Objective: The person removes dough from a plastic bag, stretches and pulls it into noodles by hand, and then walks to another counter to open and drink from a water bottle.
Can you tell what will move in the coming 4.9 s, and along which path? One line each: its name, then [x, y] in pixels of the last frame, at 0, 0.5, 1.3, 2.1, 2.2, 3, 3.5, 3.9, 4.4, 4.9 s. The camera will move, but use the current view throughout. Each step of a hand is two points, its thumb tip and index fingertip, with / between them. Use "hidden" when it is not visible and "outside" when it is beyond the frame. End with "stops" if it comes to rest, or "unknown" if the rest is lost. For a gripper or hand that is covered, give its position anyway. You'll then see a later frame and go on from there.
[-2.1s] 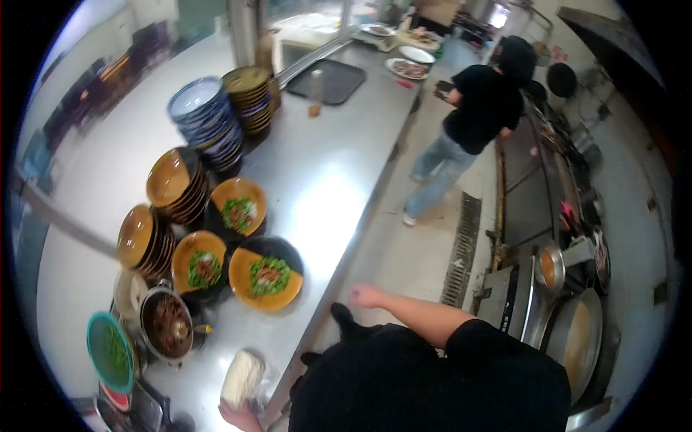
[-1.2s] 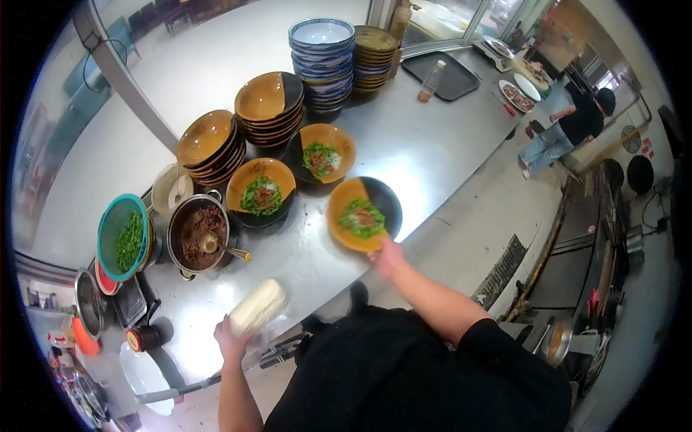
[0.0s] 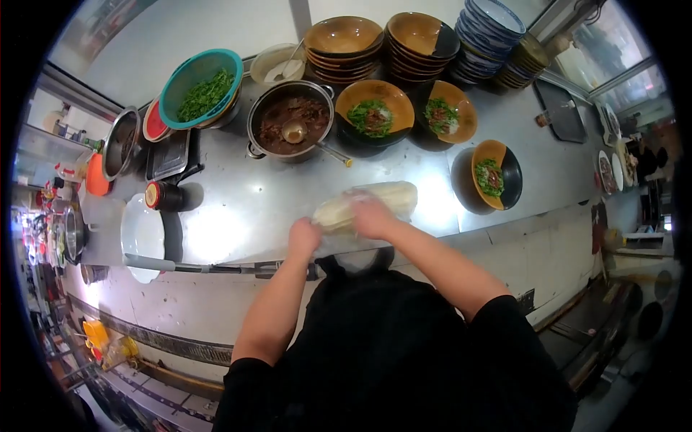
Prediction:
clear plastic bag: [357, 225] [329, 233] [347, 245] [355, 252] stops
left hand: [320, 224]/[311, 224] [320, 216]/[324, 210] [348, 226]/[343, 211] [354, 227]/[345, 212] [354, 227]/[345, 213] [356, 231]/[347, 214] stops
right hand: [356, 215]/[350, 201] [349, 219]/[352, 209] [368, 201]/[370, 201] [367, 214]/[371, 207] [366, 218]/[370, 208] [367, 223]/[371, 208] [367, 232]/[371, 208] [367, 226]/[370, 210] [375, 211]/[375, 212] [367, 222]/[372, 212]

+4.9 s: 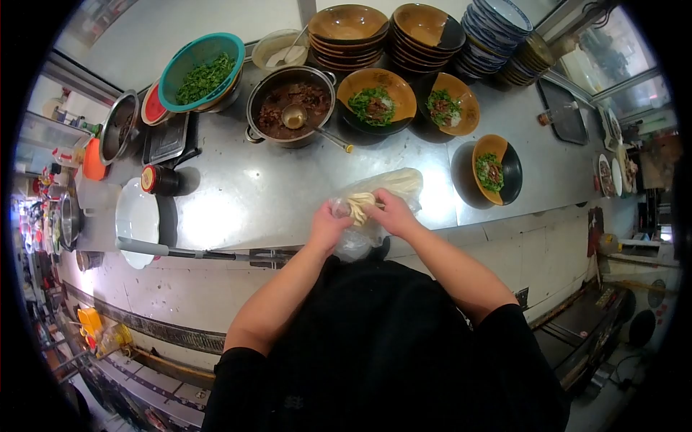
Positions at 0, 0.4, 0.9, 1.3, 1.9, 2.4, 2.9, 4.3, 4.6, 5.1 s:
flat strip of noodle dough: hidden hidden [364, 204] [431, 186] [469, 195] [373, 218] [373, 208] [399, 201] [486, 193] [424, 205]
stack of oblong dough slabs: [376, 192] [376, 192] [379, 190] [358, 202] [388, 200] stops
clear plastic bag: [358, 235] [358, 235] [356, 235] [357, 215] [368, 245] stops
left hand: [354, 220]/[345, 206] [352, 220]/[345, 205] [339, 220]/[329, 204] [323, 204]/[319, 189] [307, 269]/[312, 264] [314, 227]/[309, 219] [338, 225]/[332, 222] [326, 218]/[320, 207] [333, 219]/[326, 205] [429, 241]/[416, 187]
right hand: [365, 210]/[370, 201] [362, 216]/[370, 196] [373, 201]/[381, 191] [470, 182]/[471, 172] [492, 198]/[495, 188] [429, 206]/[434, 196] [350, 237]/[356, 228] [445, 192]/[443, 194] [503, 194]/[504, 192] [427, 208]/[428, 199]

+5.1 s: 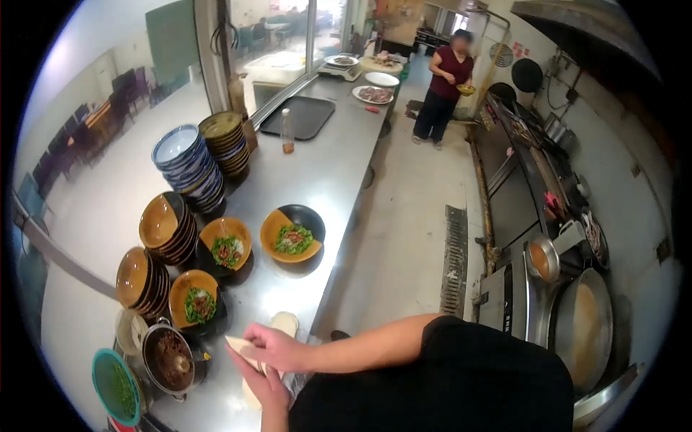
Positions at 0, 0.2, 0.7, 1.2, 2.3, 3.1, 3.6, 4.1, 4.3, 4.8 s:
flat strip of noodle dough: [244, 350] [239, 352] [255, 339] [254, 336] [259, 345] [253, 346] [253, 348] [259, 346] [262, 338] [272, 333]
left hand: [269, 361]/[233, 345] [256, 364]/[229, 348] [276, 351]/[264, 335] [258, 348]/[261, 336] [253, 345]/[257, 335] [248, 348]/[254, 335] [265, 349]/[263, 339] [249, 349]/[255, 340] [222, 358]/[232, 345] [221, 357]/[218, 340]
right hand: [245, 350]/[243, 343] [250, 364]/[240, 355] [263, 345]/[255, 347] [265, 338]/[257, 341] [277, 379]/[264, 373] [270, 370]/[263, 341] [271, 367]/[258, 333] [270, 340]/[261, 336] [288, 304]/[274, 315] [291, 290]/[278, 295]

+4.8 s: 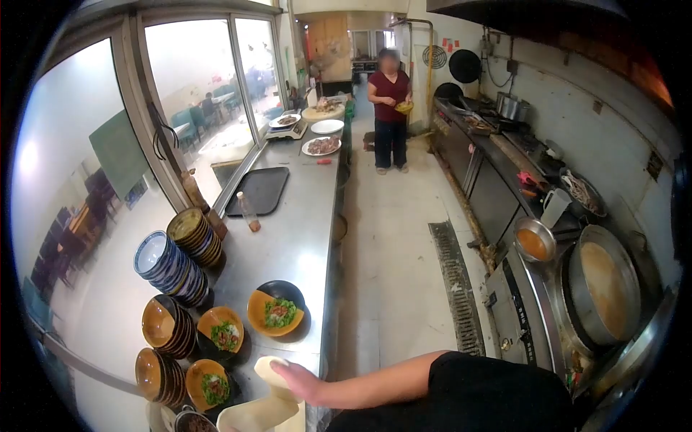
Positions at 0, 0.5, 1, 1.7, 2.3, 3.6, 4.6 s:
flat strip of noodle dough: [268, 403] [260, 409] [258, 404] [275, 418] [259, 426] [262, 393] outside
left hand: [228, 428]/[225, 416] [257, 411]/[256, 401] [261, 416]/[252, 402] [272, 418]/[251, 411] outside/[249, 430] [237, 415]/[230, 405] outside
right hand: [275, 364]/[267, 370] [259, 396]/[250, 399] [258, 414]/[245, 397] [271, 404]/[264, 403] [263, 426]/[262, 422] [255, 366]/[261, 372] outside/[283, 422]

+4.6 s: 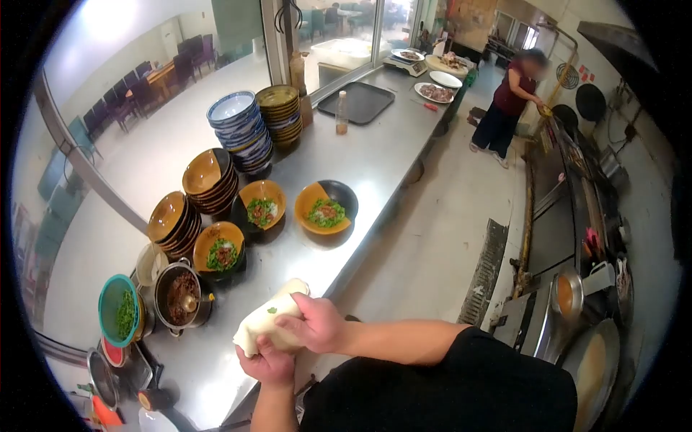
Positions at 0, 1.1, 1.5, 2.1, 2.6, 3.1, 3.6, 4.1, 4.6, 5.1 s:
flat strip of noodle dough: [268, 321] [356, 373] [394, 356] [404, 327] [388, 350] [403, 339] [386, 326] [440, 308] [399, 313] [378, 307]
left hand: [260, 337]/[249, 322] [338, 375]/[335, 363] [353, 369]/[357, 357] [391, 354]/[383, 349] [395, 356]/[388, 362] [403, 357]/[402, 350] [407, 338]/[391, 311] [311, 338]/[317, 315] [389, 359]/[381, 306] [297, 324]/[321, 301]
right hand: [278, 322]/[280, 309] [377, 352]/[376, 353] [441, 344]/[425, 340] [421, 331]/[394, 316] [424, 365]/[388, 328] [421, 335]/[389, 321] [405, 329]/[387, 311] [463, 288]/[443, 278] [401, 324]/[379, 308] [452, 291]/[422, 271]

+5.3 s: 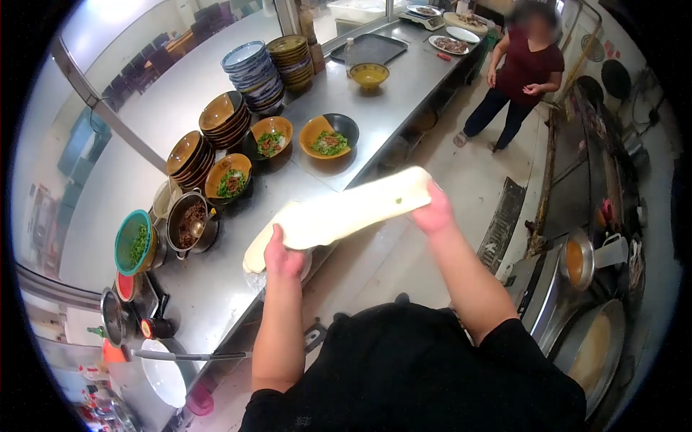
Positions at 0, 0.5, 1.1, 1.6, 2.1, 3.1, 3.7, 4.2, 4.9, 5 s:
flat strip of noodle dough: [351, 210] [354, 232] [360, 218] [364, 263] [377, 277] [379, 286] outside [355, 165] [364, 221] outside
left hand: [274, 223]/[290, 214] [185, 239]/[194, 234] [172, 231]/[179, 228] [141, 238]/[147, 237] [103, 258]/[106, 259] [71, 224]/[78, 223] [79, 228]/[83, 227] [81, 228]/[80, 227] [46, 212]/[49, 210] [72, 214]/[76, 216]
right hand: [431, 180]/[416, 172] [498, 187]/[492, 183] [516, 190]/[510, 188] [551, 203]/[545, 200] [588, 213]/[582, 211] [601, 180]/[593, 181] [591, 202]/[586, 204] [585, 207]/[582, 211] [614, 193]/[607, 194] [581, 212]/[577, 216]

